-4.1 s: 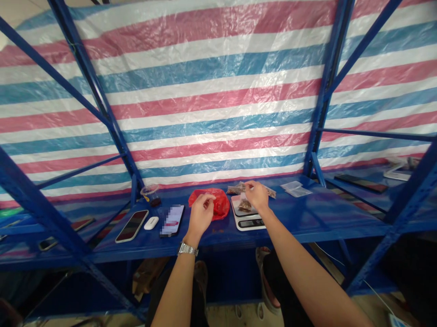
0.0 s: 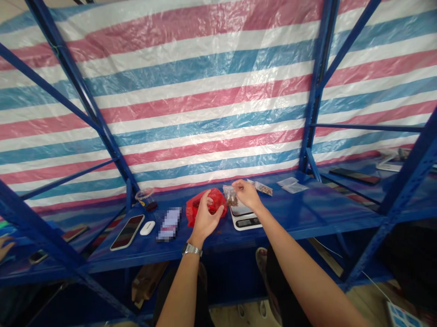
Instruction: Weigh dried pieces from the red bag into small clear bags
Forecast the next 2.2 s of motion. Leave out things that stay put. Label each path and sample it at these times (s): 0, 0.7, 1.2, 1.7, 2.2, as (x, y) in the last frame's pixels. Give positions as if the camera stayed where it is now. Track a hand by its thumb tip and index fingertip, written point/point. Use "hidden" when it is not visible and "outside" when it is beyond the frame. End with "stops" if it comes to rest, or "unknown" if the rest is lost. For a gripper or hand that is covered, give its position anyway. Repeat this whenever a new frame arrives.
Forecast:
small clear bag of dried pieces: (231, 195) (243, 200) stops
left hand: (221, 206)/(211, 191) (226, 207)/(228, 206) (226, 207)/(230, 207) stops
right hand: (236, 187)/(232, 187) (253, 187)/(247, 183) (253, 189)/(248, 185) (254, 193)/(252, 189) (253, 193)/(254, 193)

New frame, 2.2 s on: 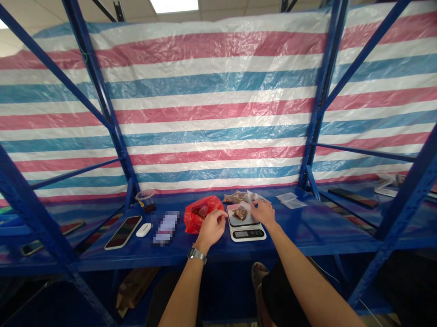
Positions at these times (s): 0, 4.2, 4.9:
small clear bag of dried pieces: (241, 212) (196, 212) (191, 210)
left hand: (224, 217)/(230, 218) (199, 211)/(197, 207) (193, 208)/(191, 210)
right hand: (252, 204)/(252, 205) (203, 211)/(190, 208) unknown

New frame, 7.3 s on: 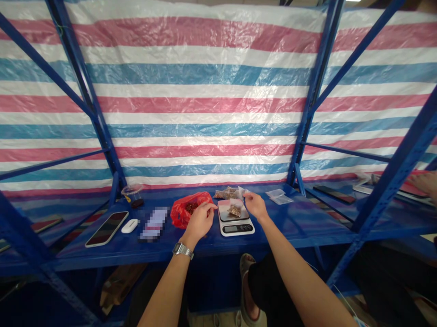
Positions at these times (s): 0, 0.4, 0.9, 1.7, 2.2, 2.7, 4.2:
small clear bag of dried pieces: (235, 209) (235, 209) (235, 210) (203, 206) (197, 204) (197, 203) (234, 211)
left hand: (212, 209)/(219, 210) (215, 210)/(222, 211) (214, 212)/(222, 213) (199, 205)/(199, 201) (200, 207)/(205, 201) (199, 207)/(203, 201) (213, 211)/(219, 207)
right hand: (247, 198)/(243, 197) (243, 198)/(239, 199) (238, 197)/(237, 197) (203, 198)/(200, 194) (198, 199)/(193, 198) (200, 199)/(195, 198) (246, 195)/(244, 199)

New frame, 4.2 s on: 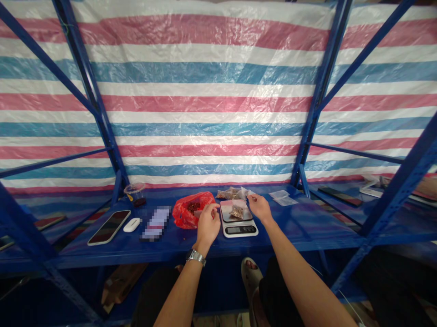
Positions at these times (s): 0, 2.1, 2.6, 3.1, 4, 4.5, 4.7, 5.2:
small clear bag of dried pieces: (237, 212) hidden (187, 207) (185, 207) (182, 208) (188, 203) (196, 206) (209, 202)
right hand: (249, 196)/(247, 199) (204, 207)/(197, 206) (194, 204)/(187, 201) (192, 206)/(180, 202) (197, 201)/(191, 197) (194, 202)/(187, 205) (201, 198)/(195, 201) (213, 200)/(211, 202)

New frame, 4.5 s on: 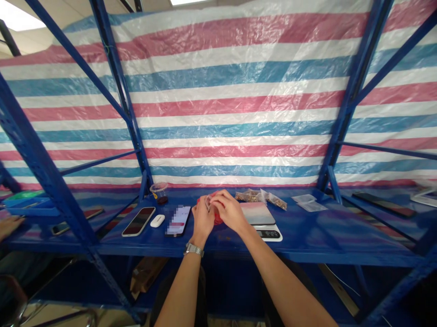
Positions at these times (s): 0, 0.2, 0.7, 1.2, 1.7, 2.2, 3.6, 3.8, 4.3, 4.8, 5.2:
small clear bag of dried pieces: (208, 203) (216, 205) (229, 202) (254, 211) (253, 212) (253, 212) (233, 213) stops
left hand: (212, 204)/(213, 200) (221, 204)/(222, 201) (231, 208)/(228, 194) (245, 209)/(241, 197) (227, 208)/(230, 203) (225, 207)/(231, 206) (229, 204)/(229, 204) stops
right hand: (216, 202)/(209, 204) (222, 198)/(216, 200) (234, 200)/(232, 203) (265, 199)/(263, 201) (270, 198)/(267, 203) (267, 199)/(265, 205) (233, 203)/(234, 192) (234, 202)/(236, 189) (236, 203)/(235, 188) (232, 204)/(232, 187) (232, 205)/(233, 189)

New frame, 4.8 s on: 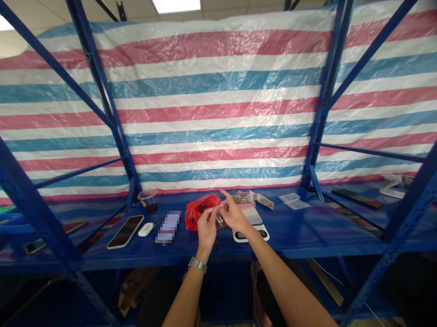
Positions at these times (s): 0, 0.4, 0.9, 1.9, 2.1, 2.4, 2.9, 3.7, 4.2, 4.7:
small clear bag of dried pieces: (221, 217) (222, 217) (225, 217) (259, 197) (256, 198) (261, 203) stops
small empty clear bag: (298, 204) (298, 204) (298, 204) (298, 204) (298, 204) (298, 204) (282, 199) (210, 210) (189, 212) (190, 214)
left hand: (217, 209)/(219, 209) (218, 208)/(220, 208) (221, 209)/(221, 208) (213, 206)/(211, 201) (212, 205)/(212, 201) (210, 206)/(214, 204) (218, 206)/(222, 207) (207, 215)/(207, 201) (200, 211)/(190, 209) (195, 219)/(198, 214)
right hand: (220, 207)/(220, 191) (220, 209)/(221, 193) (221, 208)/(220, 194) (263, 195)/(262, 190) (252, 196)/(250, 195) (275, 200)/(274, 196) (286, 198)/(282, 196) (215, 210)/(213, 209) (208, 214)/(206, 209) (218, 212)/(213, 206)

